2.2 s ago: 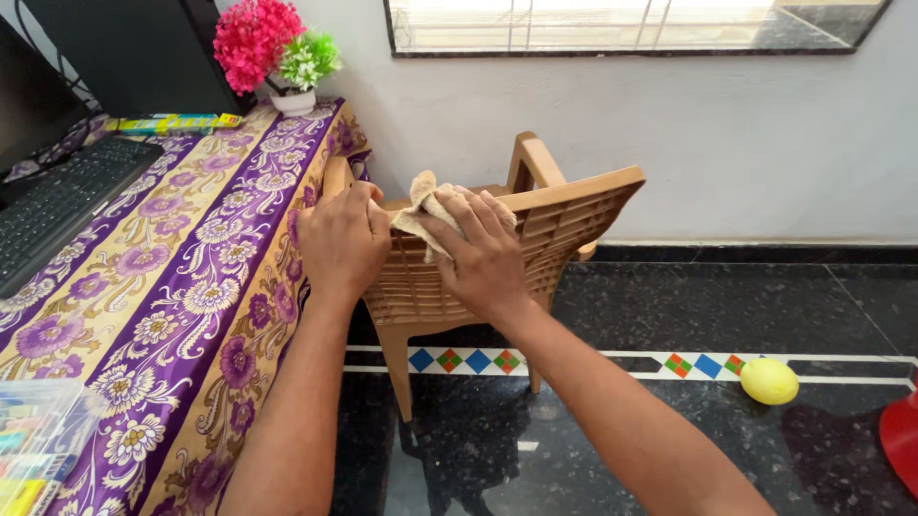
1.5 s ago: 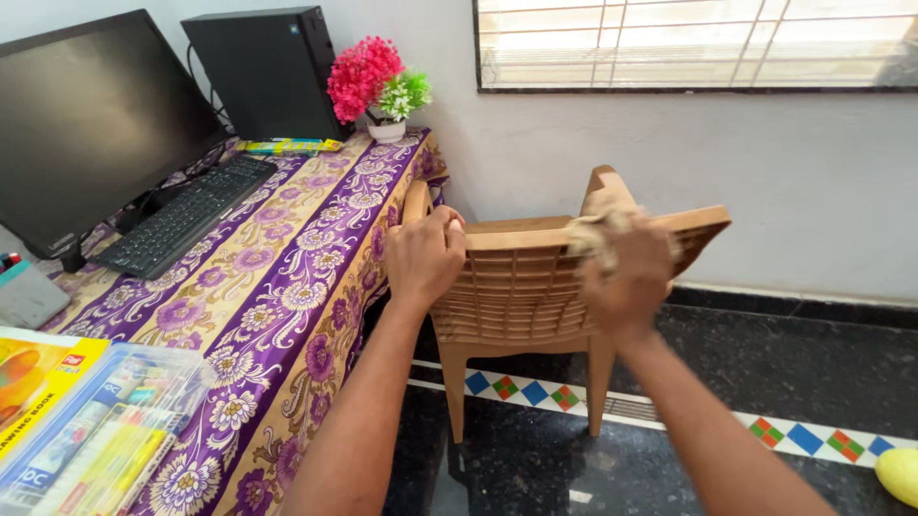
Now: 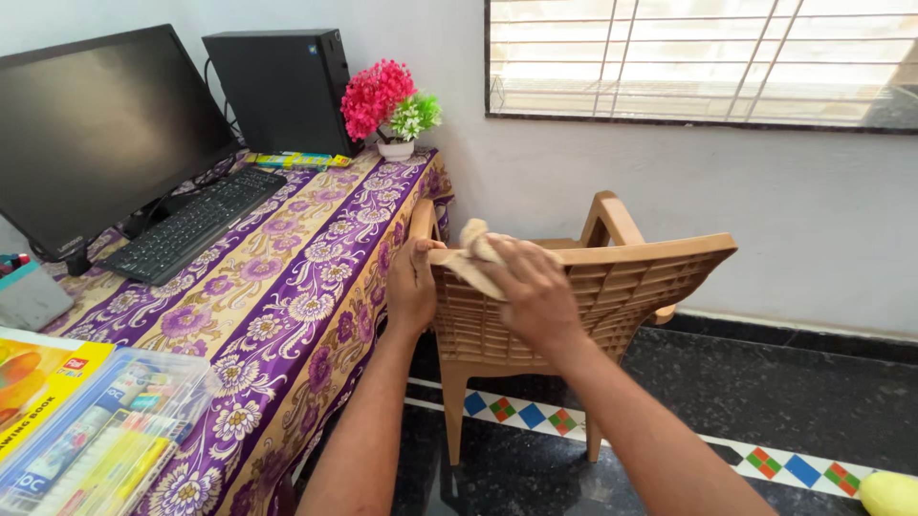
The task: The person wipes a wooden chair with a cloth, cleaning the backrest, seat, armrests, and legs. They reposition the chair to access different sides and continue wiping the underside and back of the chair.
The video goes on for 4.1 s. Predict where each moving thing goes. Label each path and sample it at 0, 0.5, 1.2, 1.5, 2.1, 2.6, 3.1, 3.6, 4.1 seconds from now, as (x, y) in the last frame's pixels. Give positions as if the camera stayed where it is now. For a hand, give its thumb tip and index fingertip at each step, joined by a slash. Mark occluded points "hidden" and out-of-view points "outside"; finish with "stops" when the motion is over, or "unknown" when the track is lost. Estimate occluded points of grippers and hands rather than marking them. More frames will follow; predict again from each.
beige cloth: (485, 261) (705, 249) (691, 340) (637, 345) (603, 377) (586, 380) (613, 422) (614, 400) (622, 378)
left hand: (421, 238)/(439, 248) (426, 235)/(444, 245) (508, 290)/(494, 296) (632, 344)/(622, 343) (606, 339)/(617, 344) (583, 317)/(599, 341) (606, 326)/(620, 352) (627, 366)/(574, 300) (594, 348)/(576, 327)
right hand: (511, 283)/(483, 250) (711, 265)/(709, 237) (728, 320)/(691, 301) (654, 349)/(648, 319) (617, 350)/(614, 317) (602, 383)/(605, 376) (599, 394)/(619, 386) (613, 359)/(619, 354) (635, 336)/(646, 336)

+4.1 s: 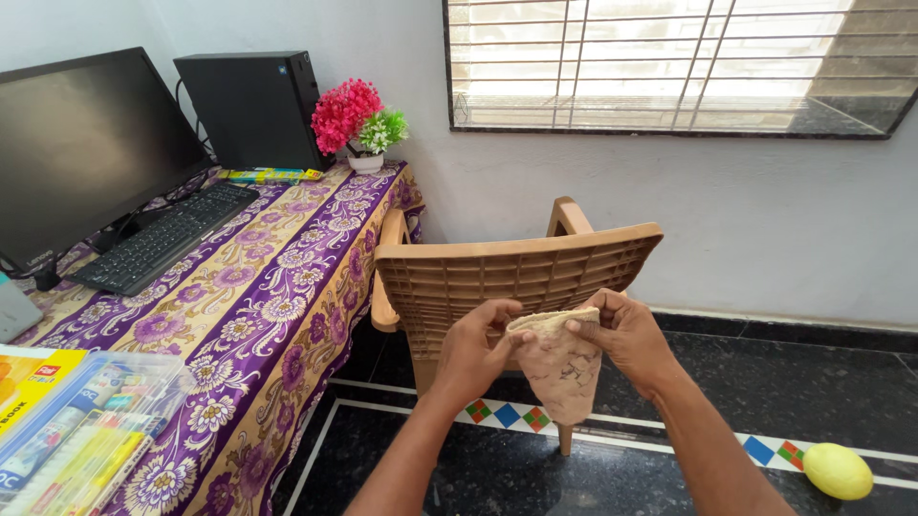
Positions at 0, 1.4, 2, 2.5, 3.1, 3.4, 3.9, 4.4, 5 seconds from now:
beige cloth: (558, 360) (548, 361) (556, 335) (641, 254) (648, 281) (584, 277) (609, 261) (618, 271) (594, 282)
left hand: (530, 332)/(516, 316) (499, 351)/(509, 356) (531, 326)/(549, 329) (537, 248)/(527, 232) (533, 246)/(523, 236) stops
right hand: (570, 322)/(580, 322) (587, 322)/(602, 312) (546, 341)/(547, 332) (628, 274)/(666, 241) (621, 295)/(645, 271) (574, 298)/(594, 261) (599, 276)/(622, 250) (606, 281)/(614, 257) (585, 297)/(599, 267)

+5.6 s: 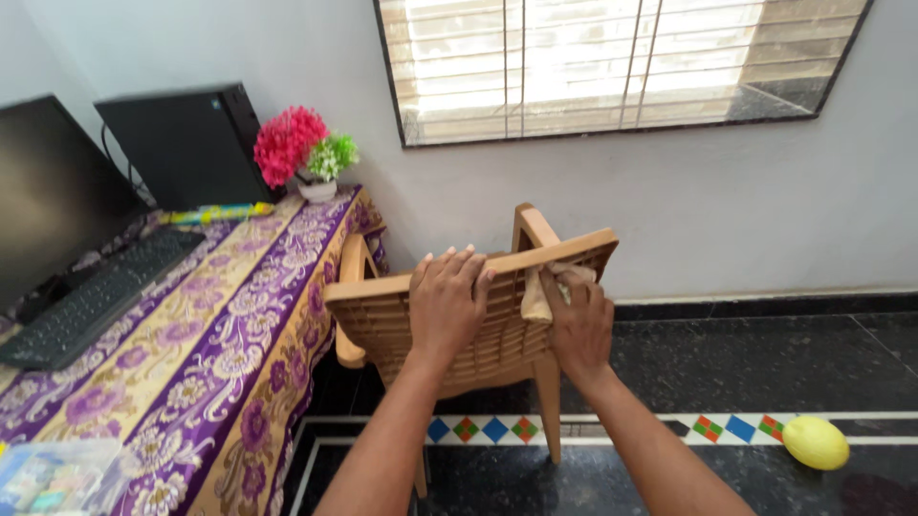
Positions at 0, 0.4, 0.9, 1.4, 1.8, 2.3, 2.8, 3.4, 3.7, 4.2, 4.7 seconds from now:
beige cloth: (548, 290) (532, 297) (523, 299) (488, 301) (519, 301) (508, 295) (491, 337) (455, 312) (457, 308) (476, 357) (406, 309)
left hand: (491, 269)/(481, 256) (490, 269)/(485, 253) (485, 270)/(484, 252) (438, 281)/(446, 255) (442, 278)/(449, 254) (444, 279)/(450, 256) (442, 279)/(448, 254) (431, 283)/(449, 257) (428, 284)/(447, 254) (466, 352)/(445, 337) (431, 311)/(406, 307)
right hand: (553, 310)/(543, 270) (543, 311)/(537, 271) (524, 318)/(530, 278) (490, 314)/(502, 267) (516, 312)/(518, 281) (519, 304)/(503, 279) (500, 349)/(497, 309) (464, 324)/(458, 286) (474, 332)/(474, 281) (481, 339)/(478, 320) (472, 253)/(485, 252)

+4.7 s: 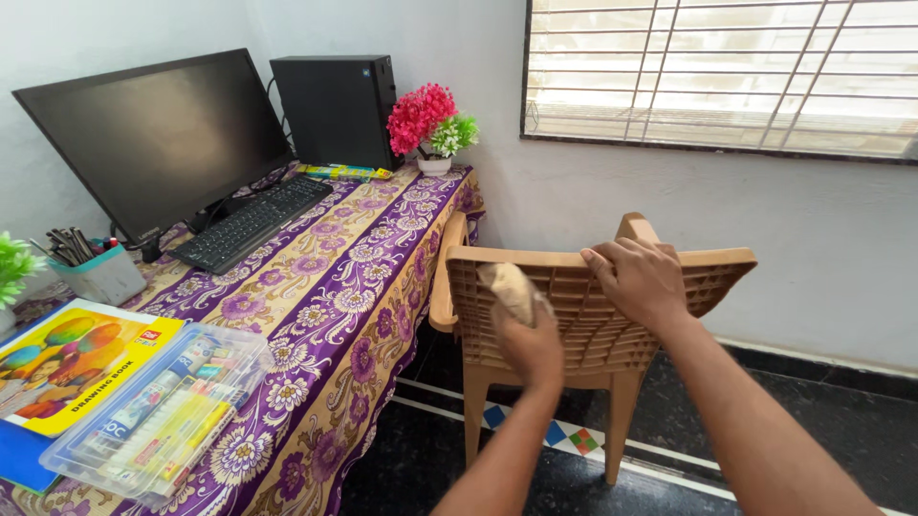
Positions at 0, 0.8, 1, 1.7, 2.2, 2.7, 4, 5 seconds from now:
beige cloth: (511, 291) (502, 317) (467, 289) (495, 368) (496, 288) (537, 366) (454, 308) (453, 313)
left hand: (535, 298)/(510, 289) (507, 334)/(494, 315) (485, 301)/(465, 287) (493, 356)/(492, 347) (512, 315)/(492, 283) (526, 376)/(526, 355) (489, 331)/(456, 306) (486, 333)/(452, 307)

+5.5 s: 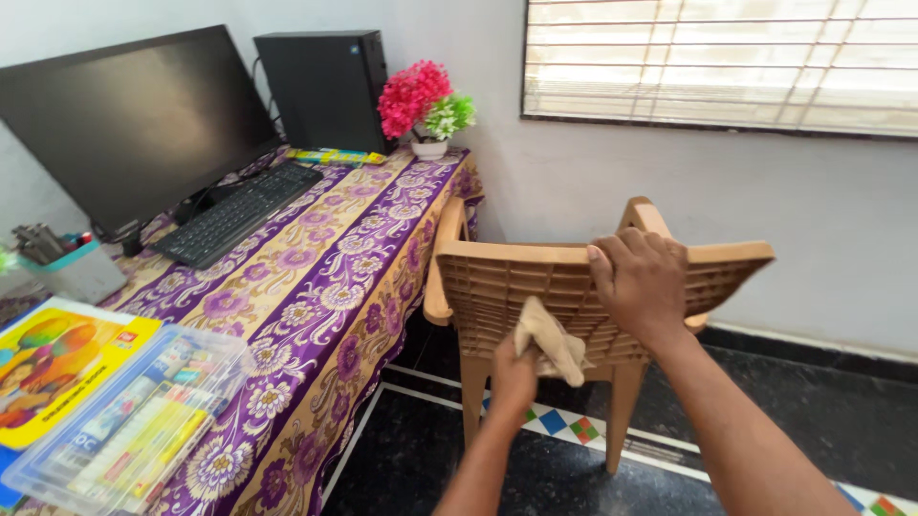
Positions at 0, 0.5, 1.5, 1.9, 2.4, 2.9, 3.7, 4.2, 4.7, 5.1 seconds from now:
beige cloth: (548, 341) (568, 395) (586, 299) (588, 298) (541, 295) (543, 308) (666, 344) (617, 308) (621, 307) (607, 315)
left hand: (530, 345)/(535, 322) (556, 396)/(566, 372) (495, 256)/(494, 238) (495, 251)/(496, 239) stops
right hand: (592, 253)/(598, 244) (594, 389)/(593, 379) (570, 320)/(572, 288) (571, 324)/(563, 288) (529, 320)/(521, 284) (528, 335)/(518, 301) (672, 347)/(686, 333) (609, 323)/(616, 294) (617, 334)/(607, 307) (603, 337)/(594, 311)

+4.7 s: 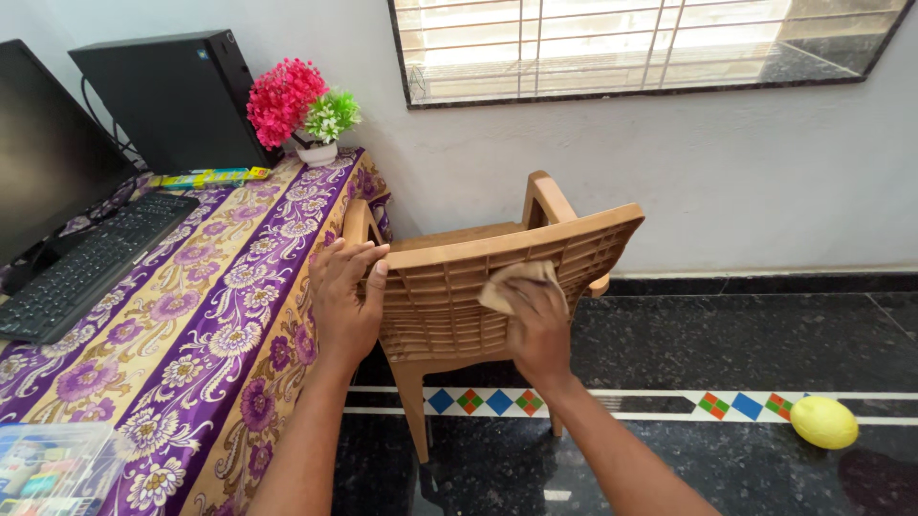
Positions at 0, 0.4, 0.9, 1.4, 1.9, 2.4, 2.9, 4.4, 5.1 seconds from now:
beige cloth: (519, 285) (510, 295) (551, 293) (550, 305) (581, 281) (595, 262) (577, 278) (566, 313) (600, 286)
left hand: (381, 265)/(382, 250) (379, 263)/(381, 248) (444, 261)/(439, 236) (475, 260)/(475, 236) stops
right hand: (521, 312)/(506, 288) (510, 318)/(496, 293) (546, 309)/(550, 277) (563, 305)/(561, 283) (581, 299)/(578, 268) (586, 290)/(585, 255) (574, 304)/(566, 274) (573, 316)/(577, 291) (577, 303)/(595, 279)

